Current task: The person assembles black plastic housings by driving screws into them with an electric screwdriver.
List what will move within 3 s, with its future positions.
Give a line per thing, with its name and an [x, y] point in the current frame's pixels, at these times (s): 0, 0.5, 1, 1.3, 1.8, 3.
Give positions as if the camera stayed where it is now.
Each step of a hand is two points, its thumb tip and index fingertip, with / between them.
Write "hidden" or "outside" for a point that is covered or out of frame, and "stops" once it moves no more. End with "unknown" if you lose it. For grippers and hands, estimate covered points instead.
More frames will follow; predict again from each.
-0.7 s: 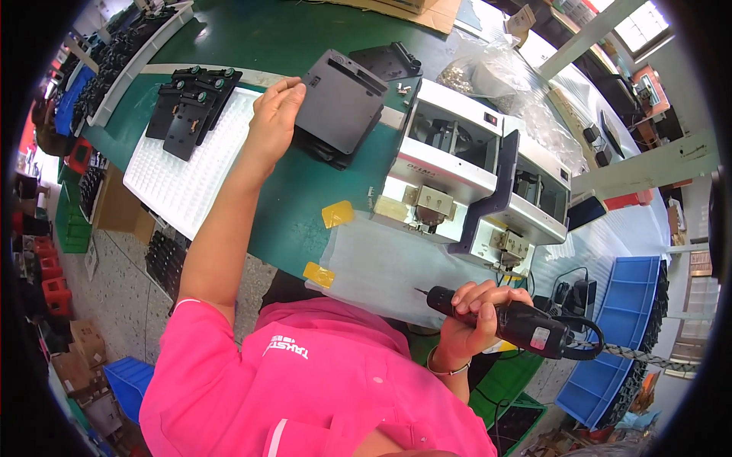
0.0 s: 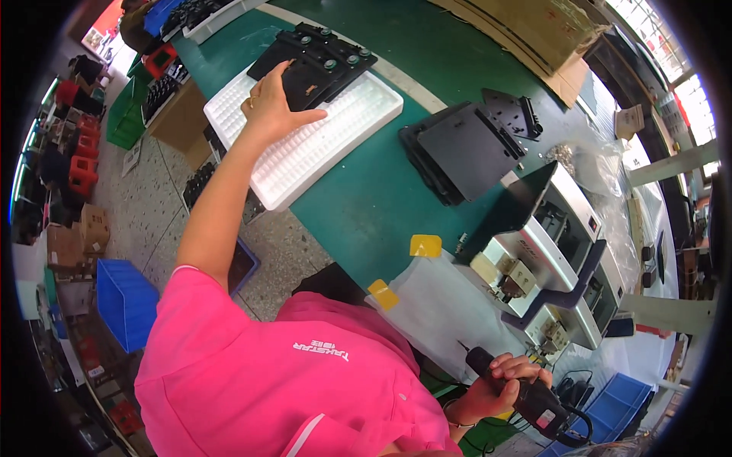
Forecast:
black electric screwdriver: [520, 391] [533, 414] [581, 373] [576, 362] [577, 349] [526, 392]
black plastic housing with metal fittings: [307, 80] [303, 88] [405, 299] [430, 314] [437, 304] [440, 295]
left hand: [319, 114]/[285, 60] [301, 118]/[277, 65] [349, 331]/[387, 255] [380, 333]/[431, 288] [383, 321]/[438, 276] [427, 340]/[443, 341]
right hand: [515, 382]/[548, 369] [538, 411]/[569, 393] [591, 352]/[625, 343] [577, 335]/[613, 321] [574, 322]/[609, 302] [524, 375]/[564, 365]

